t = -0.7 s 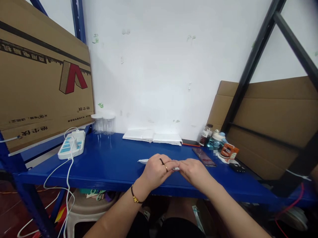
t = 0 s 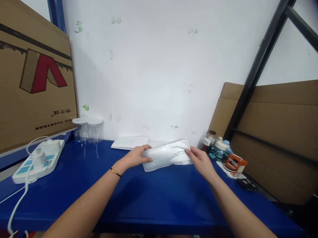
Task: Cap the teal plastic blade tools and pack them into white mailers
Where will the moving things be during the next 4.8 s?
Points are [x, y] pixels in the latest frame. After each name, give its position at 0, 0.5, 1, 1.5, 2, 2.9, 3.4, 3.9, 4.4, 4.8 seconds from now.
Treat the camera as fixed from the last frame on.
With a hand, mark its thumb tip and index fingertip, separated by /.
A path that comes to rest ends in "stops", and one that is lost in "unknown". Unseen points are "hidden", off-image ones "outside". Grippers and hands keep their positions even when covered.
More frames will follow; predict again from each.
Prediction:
white bubble mailer: [167, 155] [169, 139] [139, 138] [134, 140] [134, 140] [134, 137] [155, 153] [157, 143] [159, 139] [142, 142]
left hand: [153, 159]/[154, 148] [164, 146]/[165, 139] [149, 147]/[146, 135] [138, 147]/[136, 138] [137, 146]/[135, 138] [135, 134]/[135, 136] [157, 160]/[157, 146] [153, 143]/[161, 140] [163, 138]/[165, 139] [139, 147]/[147, 141]
right hand: [186, 151]/[181, 151] [196, 144]/[190, 142] [202, 149]/[194, 143] [201, 155]/[192, 149] [201, 154]/[193, 147] [186, 148]/[185, 141] [170, 145]/[166, 148] [173, 149]/[168, 148] [173, 151]/[170, 154] [177, 150]/[175, 157]

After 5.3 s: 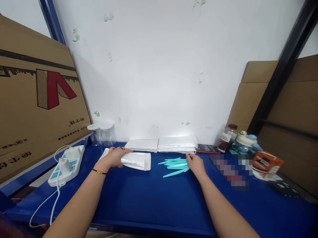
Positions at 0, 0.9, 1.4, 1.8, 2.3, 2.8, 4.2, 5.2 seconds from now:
left hand: [121, 167]/[133, 153] [140, 171]/[144, 159] [130, 162]/[131, 153] [170, 161]/[170, 158] [171, 158]/[171, 158] [172, 158]/[171, 156] [172, 162]/[170, 159] [175, 167]/[174, 166]
right hand: [187, 154]/[187, 161] [185, 158]/[181, 157] [183, 157]/[178, 155] [181, 163]/[181, 162] [182, 160]/[181, 158] [190, 160]/[189, 159] [188, 165]/[189, 164] [188, 170]/[190, 169]

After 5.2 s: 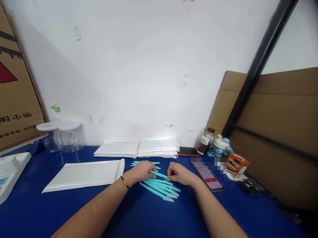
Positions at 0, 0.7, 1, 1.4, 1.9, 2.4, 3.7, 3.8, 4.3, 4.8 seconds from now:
teal plastic blade tool: hidden hidden hidden [156, 194] [156, 194] [156, 194] [156, 194] [156, 194] [159, 191] [155, 161]
left hand: [155, 177]/[154, 175] [146, 160]/[144, 163] [148, 166]/[146, 163] [147, 167]/[148, 169] [157, 183]/[157, 181] [150, 170]/[149, 165] [148, 173]/[148, 170] [149, 173]/[149, 165] [157, 195]/[156, 191] [156, 162]/[154, 166]
right hand: [169, 179]/[171, 177] [174, 173]/[175, 172] [167, 180]/[168, 177] [170, 170]/[171, 170] [171, 186]/[171, 184] [173, 176]/[174, 174] [175, 172]/[175, 172] [177, 169]/[176, 169] [167, 198]/[168, 196] [180, 174]/[180, 172]

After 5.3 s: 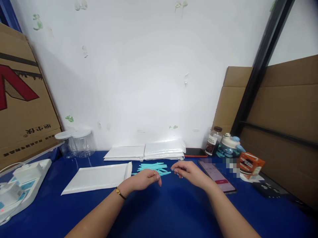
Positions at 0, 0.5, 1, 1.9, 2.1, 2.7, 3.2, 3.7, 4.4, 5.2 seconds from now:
teal plastic blade tool: [158, 175] [159, 177] [162, 218] stops
teal plastic blade tool: hidden hidden [150, 174] [155, 182] [156, 183] [157, 196] stops
teal plastic blade tool: hidden hidden hidden hidden hidden [151, 175] [155, 179] [158, 186] [159, 186] [156, 180]
clear plastic blade cap: [174, 171] [171, 174] [175, 205] stops
clear plastic blade cap: hidden hidden hidden [170, 181] [168, 181] [170, 193] stops
clear plastic blade cap: hidden hidden hidden hidden hidden hidden [169, 180] [168, 184] [168, 187] [175, 178]
left hand: [162, 176]/[161, 187] [162, 178]/[162, 189] [151, 178]/[152, 174] [154, 185]/[153, 184] [155, 185]/[154, 185] [148, 175]/[147, 175] [152, 180]/[150, 181] [156, 186]/[155, 186] [158, 187]/[156, 187] [163, 150]/[166, 140]
right hand: [175, 171]/[172, 172] [170, 175]/[167, 177] [181, 177]/[179, 179] [174, 179]/[173, 183] [172, 181]/[170, 184] [182, 173]/[182, 173] [172, 180]/[174, 182] [172, 184]/[171, 186] [171, 186]/[172, 189] [168, 157]/[156, 154]

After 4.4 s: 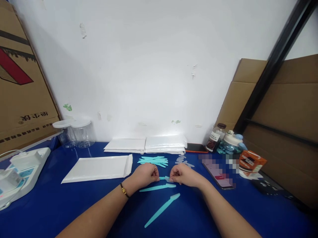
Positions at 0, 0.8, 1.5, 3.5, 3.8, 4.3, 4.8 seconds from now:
teal plastic blade tool: [160, 178] [155, 174] stops
clear plastic blade cap: [169, 179] [178, 172] stops
left hand: [159, 179]/[157, 179] [171, 144]/[174, 133] [174, 145]/[180, 134] [176, 152]/[180, 146] [166, 157]/[167, 157] [166, 167]/[166, 162] [160, 158]/[164, 165]
right hand: [172, 179]/[173, 181] [174, 151]/[161, 147] [176, 154]/[167, 149] [181, 163]/[167, 154] [170, 173]/[158, 161] [169, 178]/[157, 168] [168, 178]/[155, 168]

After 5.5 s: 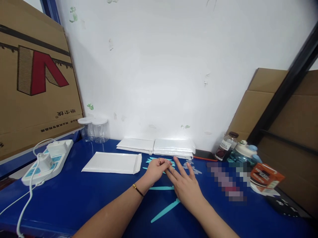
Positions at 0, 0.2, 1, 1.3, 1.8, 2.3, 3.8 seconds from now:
teal plastic blade tool: [163, 173] [163, 173] [163, 173] [163, 173] [163, 174] [167, 175] [165, 179]
clear plastic blade cap: [185, 175] [185, 175] [185, 175] [185, 175] [183, 175] [178, 177] [177, 179]
left hand: [171, 162]/[172, 166] [172, 162]/[173, 165] [164, 158]/[166, 159] [161, 165]/[162, 162] [160, 172]/[161, 173] [165, 175]/[165, 176] [161, 166]/[161, 166]
right hand: [174, 180]/[164, 169] [174, 180]/[164, 168] [189, 168]/[181, 159] [194, 170]/[190, 166] [187, 173]/[185, 177] [182, 176]/[181, 180] [198, 171]/[196, 170]

